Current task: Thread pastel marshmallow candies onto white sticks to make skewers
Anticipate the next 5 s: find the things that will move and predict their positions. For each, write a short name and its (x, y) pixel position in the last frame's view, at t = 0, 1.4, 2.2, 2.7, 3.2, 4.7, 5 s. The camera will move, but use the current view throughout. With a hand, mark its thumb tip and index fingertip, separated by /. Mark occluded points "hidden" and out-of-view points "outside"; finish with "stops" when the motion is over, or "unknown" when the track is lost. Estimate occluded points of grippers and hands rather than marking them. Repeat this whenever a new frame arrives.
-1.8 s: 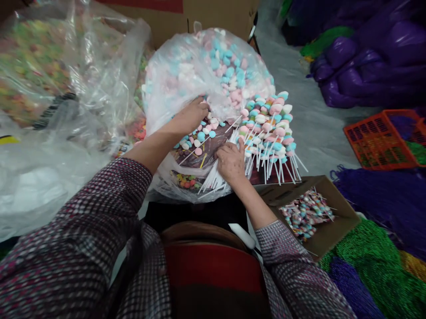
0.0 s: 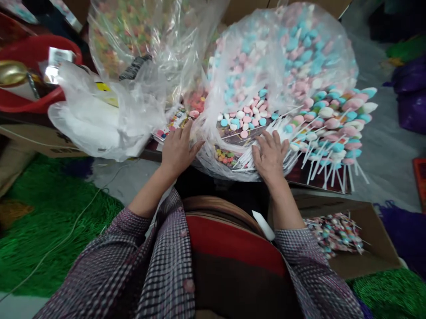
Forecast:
clear plastic bag of pastel marshmallows: (270, 78) (258, 91) (254, 90) (255, 89) (256, 90) (262, 87) (261, 89)
handful of colorful gummy candies: (226, 158) (226, 158) (218, 155) hidden hidden hidden (256, 133)
left hand: (202, 140)/(190, 121) (219, 169)/(223, 169) (215, 174)/(220, 176) (214, 174)/(219, 178) (214, 176)/(219, 178) (228, 161)/(226, 163) (236, 159)/(235, 154)
right hand: (254, 145)/(252, 136) (246, 159)/(239, 155) (212, 162)/(208, 146) (213, 152)/(212, 150) (220, 147)/(220, 146) unknown

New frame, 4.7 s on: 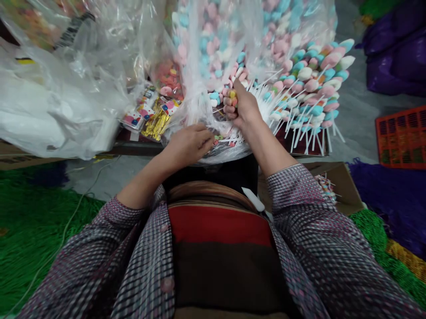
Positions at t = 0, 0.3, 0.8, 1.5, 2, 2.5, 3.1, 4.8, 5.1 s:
handful of colorful gummy candies: hidden (235, 107) (236, 141) (244, 129) (235, 131) (227, 116) (213, 89) hidden hidden
left hand: (211, 142)/(209, 145) (220, 140)/(219, 135) (217, 138)/(218, 135) (209, 135)/(212, 135) (230, 125)/(235, 125) (236, 124)/(237, 122) (150, 41)/(148, 40) unknown

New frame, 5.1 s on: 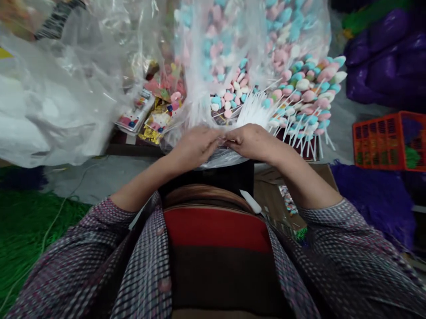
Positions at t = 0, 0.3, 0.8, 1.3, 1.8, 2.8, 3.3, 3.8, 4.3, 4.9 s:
left hand: (216, 137)/(219, 136) (215, 141)/(213, 142) (216, 144)/(214, 141) (220, 137)/(219, 137) (219, 133)/(216, 132) (217, 124)/(214, 129) (226, 124)/(222, 132) (223, 119)/(224, 130) (210, 123)/(212, 125) (217, 122)/(218, 127)
right hand: (225, 141)/(223, 145) (233, 144)/(226, 146) (235, 137)/(229, 132) (230, 137)/(228, 134) (230, 136)/(227, 137) (225, 127)/(230, 131) (221, 126)/(228, 133) (221, 125)/(220, 126) (221, 136)/(216, 138) (223, 129)/(225, 133)

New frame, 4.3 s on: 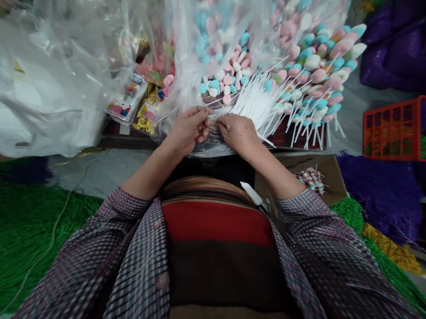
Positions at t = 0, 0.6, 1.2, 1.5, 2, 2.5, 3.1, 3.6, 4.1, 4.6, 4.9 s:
small orange gummy candy: (221, 121) (223, 122) (219, 115) (218, 116) (218, 111) (208, 94) hidden hidden hidden hidden hidden
left hand: (207, 110)/(209, 112) (214, 109)/(215, 114) (227, 111)/(215, 119) (227, 111)/(214, 120) (221, 109)/(213, 117) (219, 107)/(217, 113) (213, 125)/(214, 133) (210, 108)/(215, 111) outside (143, 21)/(152, 28) (145, 8)/outside
right hand: (220, 125)/(214, 127) (220, 116)/(223, 121) (218, 105)/(219, 118) (214, 110)/(219, 119) (215, 103)/(218, 110) (225, 125)/(218, 128) (226, 137)/(221, 140) (223, 140)/(217, 137) stops

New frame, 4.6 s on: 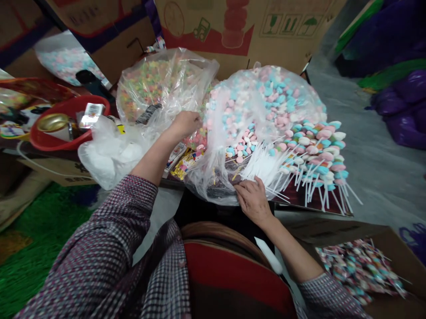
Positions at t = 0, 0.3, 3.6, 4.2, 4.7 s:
left hand: (195, 122)/(199, 123) (198, 119)/(202, 113) unknown

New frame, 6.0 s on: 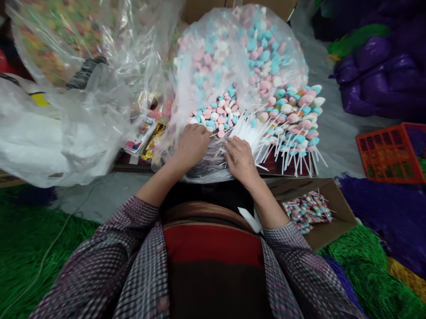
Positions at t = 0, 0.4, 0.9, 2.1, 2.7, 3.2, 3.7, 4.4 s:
pink marshmallow: hidden hidden (224, 136) (213, 129) (206, 135) hidden hidden hidden
white plastic bag: (60, 137) (60, 137) (60, 137) (60, 137) (60, 137) (60, 137) (60, 137) (42, 135)
left hand: (208, 136)/(208, 137) (218, 143)/(219, 143) (209, 132)/(210, 132) (211, 155)/(210, 157) (212, 158)/(212, 159) (200, 157)/(208, 152) (13, 119)/(13, 97) (116, 134)/(127, 133)
right hand: (227, 152)/(221, 143) (226, 153)/(219, 148) (226, 153)/(219, 149) (213, 126)/(212, 127) (222, 138)/(215, 139) (224, 143)/(221, 141) (162, 115)/(153, 108) (125, 115)/(118, 106)

